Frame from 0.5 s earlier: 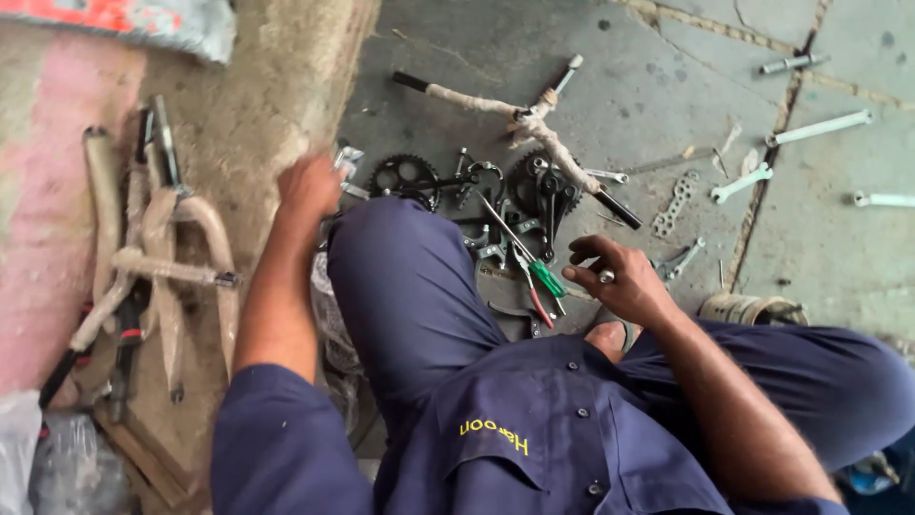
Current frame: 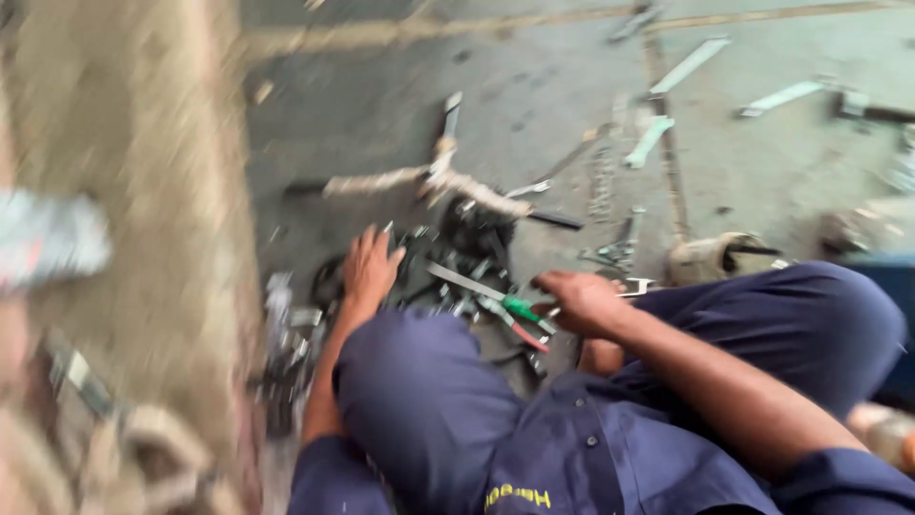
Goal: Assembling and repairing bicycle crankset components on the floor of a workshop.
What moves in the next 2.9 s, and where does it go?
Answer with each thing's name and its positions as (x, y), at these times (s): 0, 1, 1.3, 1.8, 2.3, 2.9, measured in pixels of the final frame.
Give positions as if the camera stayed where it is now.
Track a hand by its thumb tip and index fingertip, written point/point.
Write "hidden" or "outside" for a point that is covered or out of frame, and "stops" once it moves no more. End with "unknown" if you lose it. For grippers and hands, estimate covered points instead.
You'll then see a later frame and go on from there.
black bicycle brake caliper: (410, 249) (412, 221) (598, 289) (547, 253) (536, 261) (549, 278)
small metal socket wrench: (572, 299) (581, 276) (626, 279) (610, 289) (575, 303) (626, 279)
left hand: (402, 253)/(385, 229) (388, 206)/(397, 190) (533, 287)/(598, 273) (476, 253)/(550, 239) (502, 251)/(532, 243) (547, 274)/(549, 280)
right hand: (537, 311)/(537, 287) (543, 280)/(543, 259) (588, 288)/(543, 261) (560, 281)/(540, 261) (529, 303)/(530, 294) (581, 259)/(573, 238)

